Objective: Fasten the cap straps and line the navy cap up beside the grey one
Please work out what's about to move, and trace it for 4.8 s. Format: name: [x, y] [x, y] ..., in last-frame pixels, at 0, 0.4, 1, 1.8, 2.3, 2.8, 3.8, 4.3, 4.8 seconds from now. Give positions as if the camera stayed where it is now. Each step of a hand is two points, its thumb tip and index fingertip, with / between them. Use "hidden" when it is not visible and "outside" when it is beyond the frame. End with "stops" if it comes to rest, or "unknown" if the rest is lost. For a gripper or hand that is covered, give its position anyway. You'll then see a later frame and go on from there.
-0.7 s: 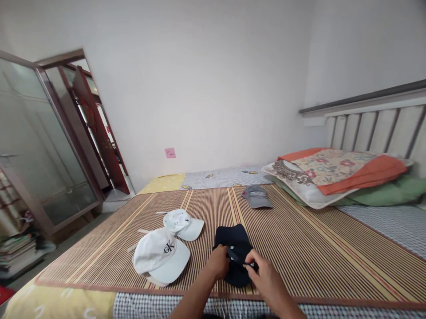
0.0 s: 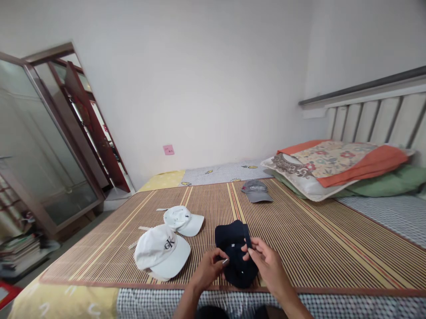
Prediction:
right hand: [247, 245]/[244, 242] [242, 246]/[239, 246] [232, 258]/[230, 259] [234, 258]/[229, 260] [234, 255]/[227, 258] [233, 259]/[230, 261] stops

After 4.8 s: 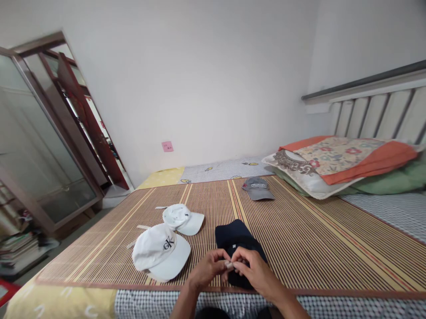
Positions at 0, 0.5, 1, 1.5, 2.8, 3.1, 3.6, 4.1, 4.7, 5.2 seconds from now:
left hand: [233, 264]/[230, 265] [232, 264]/[230, 265] [233, 262]/[227, 260] [224, 251]/[224, 259] [226, 256]/[223, 259] [224, 251]/[220, 254] [225, 261]/[225, 253] [225, 267]/[225, 257] stops
right hand: [233, 260]/[232, 265] [243, 265]/[242, 267] [236, 260]/[233, 262] [256, 265]/[248, 256] [262, 255]/[253, 253] [262, 256]/[256, 257] [259, 257]/[254, 258] [258, 257]/[252, 257] [260, 256]/[253, 256] [262, 257]/[255, 257]

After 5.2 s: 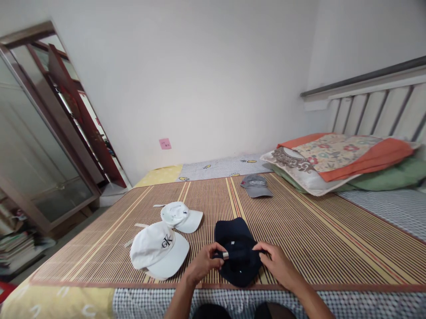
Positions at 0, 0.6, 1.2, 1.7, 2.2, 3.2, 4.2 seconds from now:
left hand: [224, 266]/[226, 255] [224, 268]/[228, 263] [226, 264]/[225, 261] [227, 254]/[225, 258] [225, 250]/[225, 255] [214, 244]/[217, 246] [214, 313]/[219, 310]
right hand: [260, 254]/[253, 254] [258, 252]/[251, 252] [260, 254]/[252, 253] [261, 254]/[253, 253] [262, 258]/[254, 256] [265, 255]/[257, 250] [264, 311]/[263, 315]

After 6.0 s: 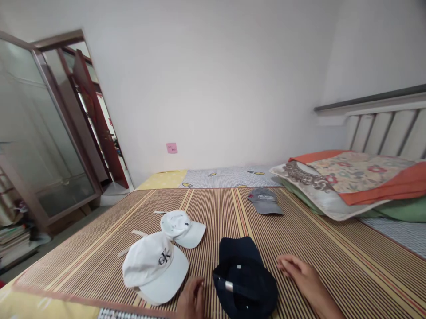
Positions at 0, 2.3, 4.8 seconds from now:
navy baseball cap: [244, 277] [246, 229] [222, 245]
left hand: [204, 275]/[206, 271] [222, 235]/[226, 234] [208, 233]/[217, 228]
right hand: [281, 260]/[279, 262] [252, 249]/[251, 241] [245, 248]/[240, 246]

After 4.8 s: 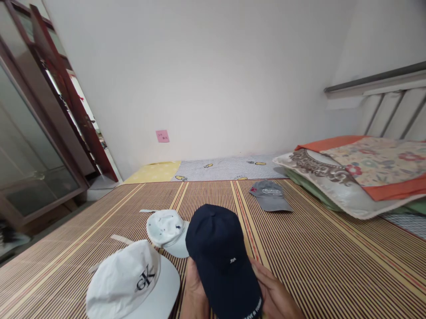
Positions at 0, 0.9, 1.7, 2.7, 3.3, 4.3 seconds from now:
navy baseball cap: [221, 257] [222, 254] [235, 209] hidden [239, 197] [239, 197]
left hand: [204, 242]/[215, 235] [194, 238]/[204, 227] [203, 235]/[212, 228] [210, 238]/[216, 236] stops
right hand: [253, 264]/[245, 257] [255, 262]/[245, 255] [253, 228]/[254, 220] unknown

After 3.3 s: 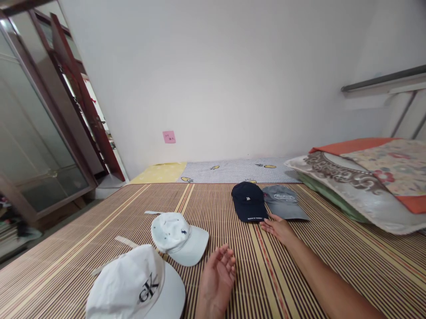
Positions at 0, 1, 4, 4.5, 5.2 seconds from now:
white cap with polo logo: [178, 237] [178, 237] [241, 288] [245, 287] [260, 286]
left hand: [220, 247]/[226, 246] [219, 248]/[223, 246] [213, 251]/[212, 251] [219, 256]/[221, 251] [234, 251]/[245, 262]
right hand: [265, 213]/[263, 213] [293, 217]/[296, 213] [252, 259]/[250, 259] [257, 257]/[249, 255] [273, 249]/[273, 249]

